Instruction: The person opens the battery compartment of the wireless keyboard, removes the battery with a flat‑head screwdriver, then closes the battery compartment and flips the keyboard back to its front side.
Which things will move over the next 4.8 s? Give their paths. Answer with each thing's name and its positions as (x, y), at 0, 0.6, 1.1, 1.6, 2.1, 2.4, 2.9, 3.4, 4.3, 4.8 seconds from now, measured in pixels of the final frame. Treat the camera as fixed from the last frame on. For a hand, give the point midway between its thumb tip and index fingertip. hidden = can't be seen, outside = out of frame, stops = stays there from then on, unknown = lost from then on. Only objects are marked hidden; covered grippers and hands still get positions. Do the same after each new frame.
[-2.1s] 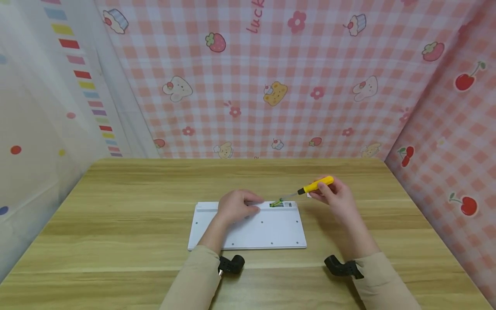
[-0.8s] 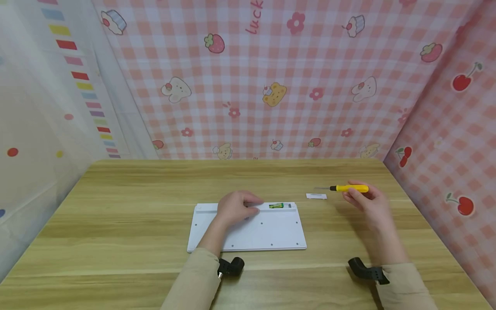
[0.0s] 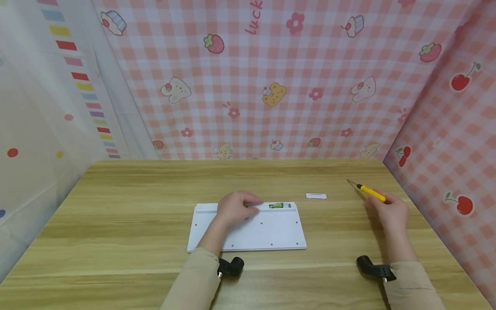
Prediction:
yellow-handled screwdriver: (367, 190) (360, 193) stops
green battery: (276, 206) (276, 206) (276, 206) (276, 206) (276, 206) (276, 206) (276, 206) (276, 205) (284, 194) (284, 179)
right hand: (365, 190) (359, 197) (356, 197) (354, 188) (307, 192) (287, 198) (276, 201) (274, 202) (283, 191) (283, 177)

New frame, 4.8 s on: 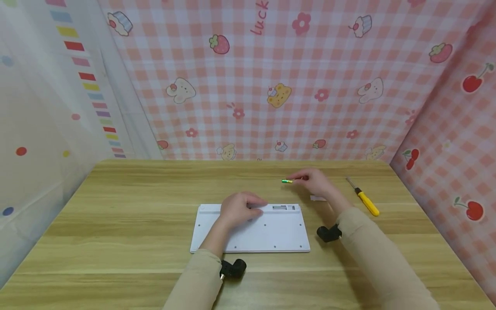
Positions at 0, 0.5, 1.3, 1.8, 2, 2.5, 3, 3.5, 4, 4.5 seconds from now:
right hand: (288, 178) (284, 182) (284, 185) (284, 185) (284, 185) (285, 183) (305, 186) (314, 194) stops

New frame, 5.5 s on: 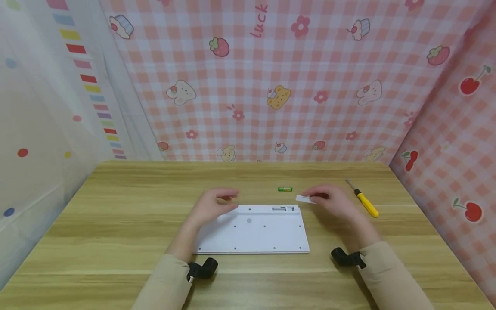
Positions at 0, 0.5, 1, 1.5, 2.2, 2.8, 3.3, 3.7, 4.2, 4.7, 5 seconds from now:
white battery cover: (306, 199) (287, 204) (284, 208) (283, 208) (282, 208) (282, 208) (282, 209) (283, 208) (284, 208) (284, 208) hidden
left hand: (237, 197) (218, 201) (219, 206) (219, 206) unknown
right hand: (303, 194) (285, 200) (281, 202) (280, 203) (278, 208) (278, 208) (279, 208) (281, 207) (292, 207) (305, 212) (314, 213)

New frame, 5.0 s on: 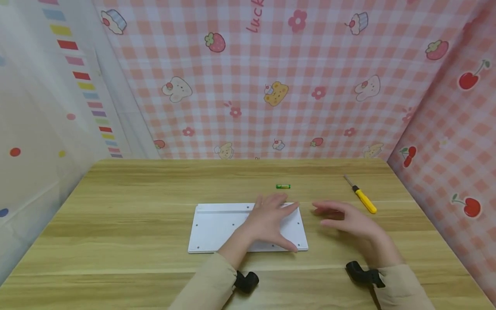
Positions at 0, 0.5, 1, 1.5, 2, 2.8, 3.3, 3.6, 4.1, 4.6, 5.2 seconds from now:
white wireless keyboard: (248, 227) (248, 227) (246, 228) (252, 212) (262, 192) (262, 185) (270, 183) (270, 183) (275, 189) (273, 193) (264, 205)
left hand: (294, 222) (301, 229) (299, 226) (302, 197) (298, 167) (273, 153) (254, 145) (249, 148) (236, 161) (228, 176) (215, 199)
right hand: (312, 210) (319, 208) (320, 207) (316, 198) (301, 195) (292, 196) (290, 199) (293, 199) (304, 196) (311, 193) (308, 195)

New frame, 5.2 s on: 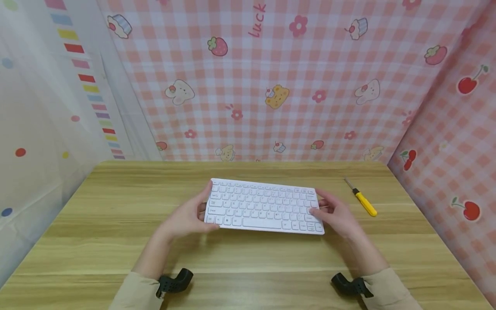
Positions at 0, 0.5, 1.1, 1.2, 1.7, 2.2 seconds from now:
white wireless keyboard: (264, 207) (257, 216) (255, 222) stops
left hand: (216, 200) (209, 213) (208, 219) stops
right hand: (309, 197) (302, 204) (299, 208) stops

